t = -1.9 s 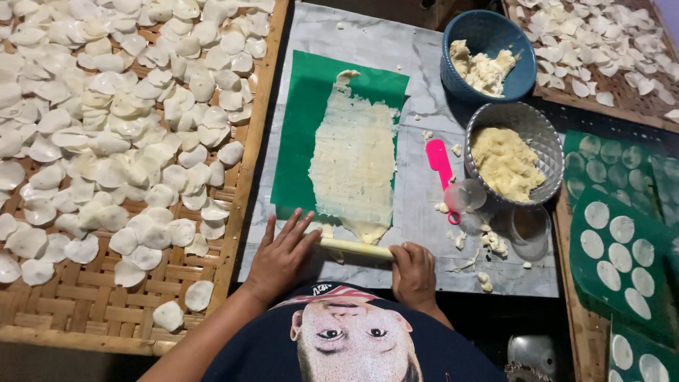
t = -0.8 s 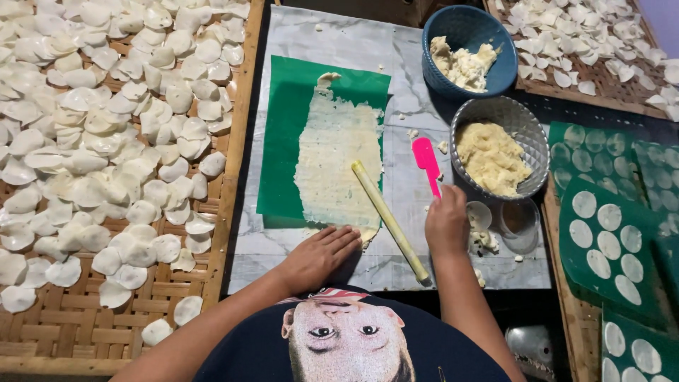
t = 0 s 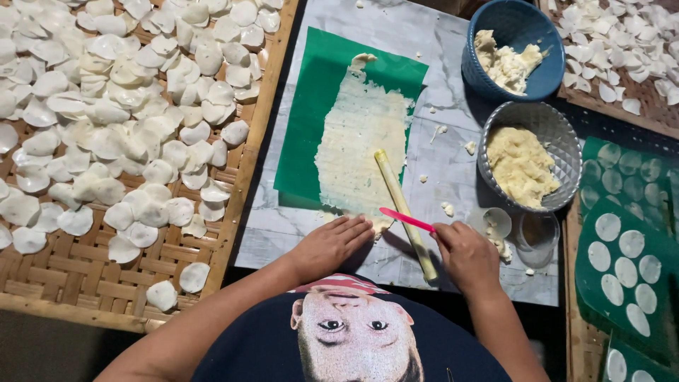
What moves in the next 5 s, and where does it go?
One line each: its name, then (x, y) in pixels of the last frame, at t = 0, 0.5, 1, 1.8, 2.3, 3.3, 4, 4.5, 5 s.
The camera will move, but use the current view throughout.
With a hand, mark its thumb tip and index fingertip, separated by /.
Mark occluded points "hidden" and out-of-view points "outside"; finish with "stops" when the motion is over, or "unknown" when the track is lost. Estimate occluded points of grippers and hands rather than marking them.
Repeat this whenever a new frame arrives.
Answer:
pink plastic spatula: (416, 223) (413, 227) (396, 224) (398, 225) (408, 248) (439, 216) stops
small lump of dough: (381, 226) (381, 226) (377, 227) (370, 229) (363, 239) (375, 221) (371, 185) (327, 192) (327, 193)
left hand: (351, 244)/(374, 228) (350, 245)/(373, 228) (348, 247)/(370, 230) (348, 248)/(367, 230) (352, 254)/(366, 227) (355, 225)/(368, 214) (309, 206)/(307, 182) (316, 208)/(317, 178) (317, 199)/(317, 171)
right hand: (436, 237)/(434, 233) (434, 238)/(429, 234) (418, 232)/(415, 227) (425, 236)/(420, 231) (417, 263)/(416, 257) (359, 235)/(367, 207) (362, 192)/(367, 180) (328, 189)/(331, 189) (358, 203)/(353, 195)

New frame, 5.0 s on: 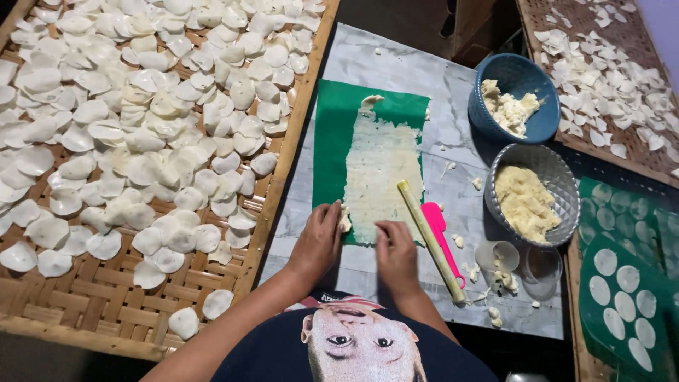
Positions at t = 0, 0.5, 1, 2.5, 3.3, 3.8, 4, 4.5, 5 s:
pale yellow rolling pin: (432, 241) (441, 238) (454, 239) (370, 225) (364, 229) (363, 234) (360, 225) (363, 254) (365, 218)
green plastic sheet with flattened dough: (370, 162) (377, 169) (378, 173) (389, 166) stops
small lump of dough: (345, 222) (356, 211) stops
left hand: (340, 227)/(340, 200) (338, 225)/(335, 195) (328, 223)/(321, 198) (348, 195)/(339, 163) (339, 219)/(335, 187) (339, 222)/(331, 189) (335, 202)/(324, 174) (320, 250)/(327, 236) (339, 216)/(333, 184)
right hand: (379, 231)/(374, 224) (438, 254)/(444, 245) (443, 252)/(454, 249) (380, 232)/(379, 218) (384, 230)/(398, 202) (381, 234)/(397, 205) (380, 213)/(398, 188) (395, 273)/(385, 249) (391, 216)/(387, 196)

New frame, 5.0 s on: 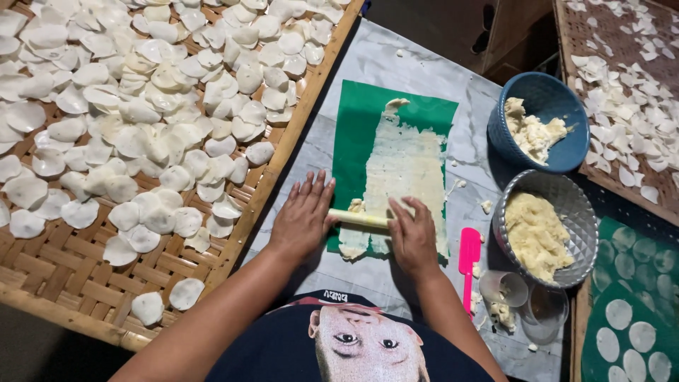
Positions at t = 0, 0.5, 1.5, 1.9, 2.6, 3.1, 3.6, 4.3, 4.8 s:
pale yellow rolling pin: (360, 219) (357, 222) (355, 195) (355, 211) (358, 216) (352, 208) (357, 196) stops
small lump of dough: (356, 206) (356, 206) (356, 206) (356, 206) (356, 206) (356, 206) (356, 206) (356, 206) (348, 179)
left hand: (336, 213)/(332, 179) (336, 224)/(333, 188) (340, 165)/(327, 134) (340, 171)/(324, 146) (336, 146)/(327, 122) (324, 194)/(318, 177) (331, 187)/(332, 179) (344, 176)/(335, 143) (349, 172)/(335, 159)
right hand: (390, 220)/(388, 199) (378, 229)/(394, 199) (373, 169)/(394, 145) (374, 194)/(394, 171) (435, 230)/(438, 226) (389, 229)/(385, 215) (388, 197)/(394, 203) (388, 189)/(403, 169) (382, 194)/(395, 173)

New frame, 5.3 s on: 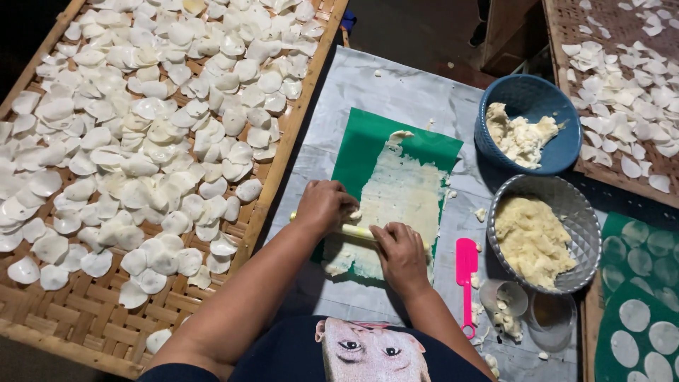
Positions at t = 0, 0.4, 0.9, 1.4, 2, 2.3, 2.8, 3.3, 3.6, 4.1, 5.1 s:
pale yellow rolling pin: (360, 232) (361, 213) (360, 233) (370, 207) (364, 209) (365, 201) (370, 197) (353, 239) (353, 243) (348, 244) (360, 246)
left hand: (353, 211)/(354, 205) (343, 188)/(342, 167) (340, 220)/(336, 189) (348, 167)/(337, 137) (350, 186)/(340, 155) (348, 169)/(338, 144) (342, 199)/(344, 183) (329, 237)/(333, 227) (334, 239)/(338, 217) (326, 240)/(338, 229) (328, 246)/(335, 229)
right hand: (373, 244)/(372, 230) (377, 226)/(372, 210) (382, 231)/(394, 206) (403, 184)/(415, 158) (386, 196)/(401, 174) (387, 183)/(400, 160) (390, 208)/(392, 196) (377, 253)/(373, 237) (373, 256)/(376, 233) (350, 232)/(354, 231) (466, 307)/(455, 299)

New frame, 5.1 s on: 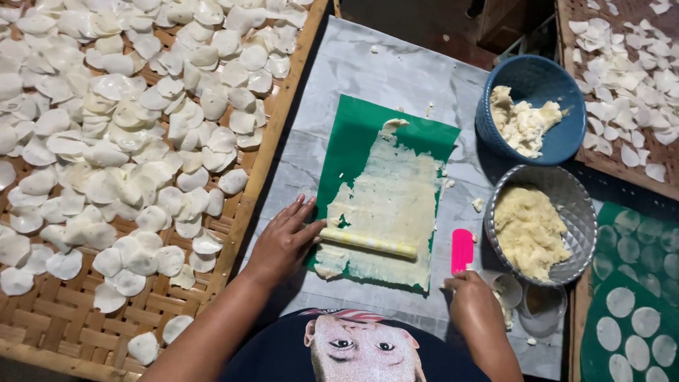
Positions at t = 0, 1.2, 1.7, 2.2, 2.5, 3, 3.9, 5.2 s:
pale yellow rolling pin: (351, 239) (350, 230) (342, 245) (343, 240) (343, 233) (350, 219) (347, 241) (346, 248)
left hand: (318, 240)/(325, 221) (328, 214)/(319, 181) (323, 250)/(314, 215) (324, 251)/(319, 216) (323, 271)/(334, 258) (332, 248)/(338, 239) (317, 235)/(323, 223) (326, 212)/(314, 180)
right hand: (457, 297)/(446, 288) (379, 225)/(392, 196) (365, 251)/(382, 224) (366, 252)/(382, 221) (371, 247)/(374, 236) (380, 240)/(381, 231) (377, 261)/(376, 246) (378, 231)/(392, 201)

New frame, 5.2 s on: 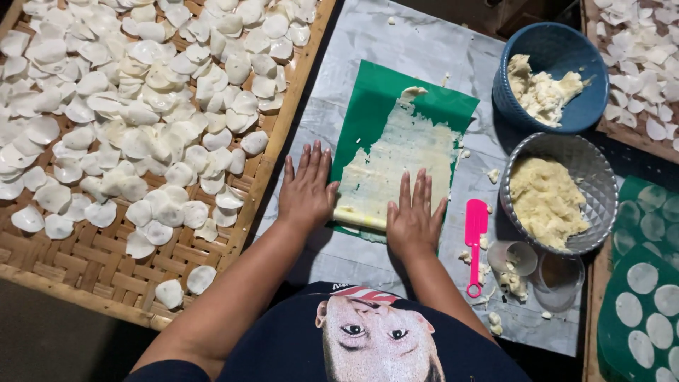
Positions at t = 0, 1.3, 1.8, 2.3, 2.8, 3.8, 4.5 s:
pale yellow rolling pin: (359, 219) (361, 216) (363, 188) (370, 186) (371, 187) (361, 229) (375, 185)
left hand: (339, 181)/(328, 151) (338, 202)/(336, 174) (348, 157)/(340, 127) (358, 142)/(348, 114) (361, 135)/(345, 107) (333, 222)/(337, 205) (358, 169)/(355, 140)
right hand: (391, 202)/(406, 174) (387, 232)/(381, 212) (385, 168)/(398, 143) (393, 157)/(411, 136) (398, 150)/(421, 129) (392, 247)/(385, 227) (393, 194)/(403, 168)

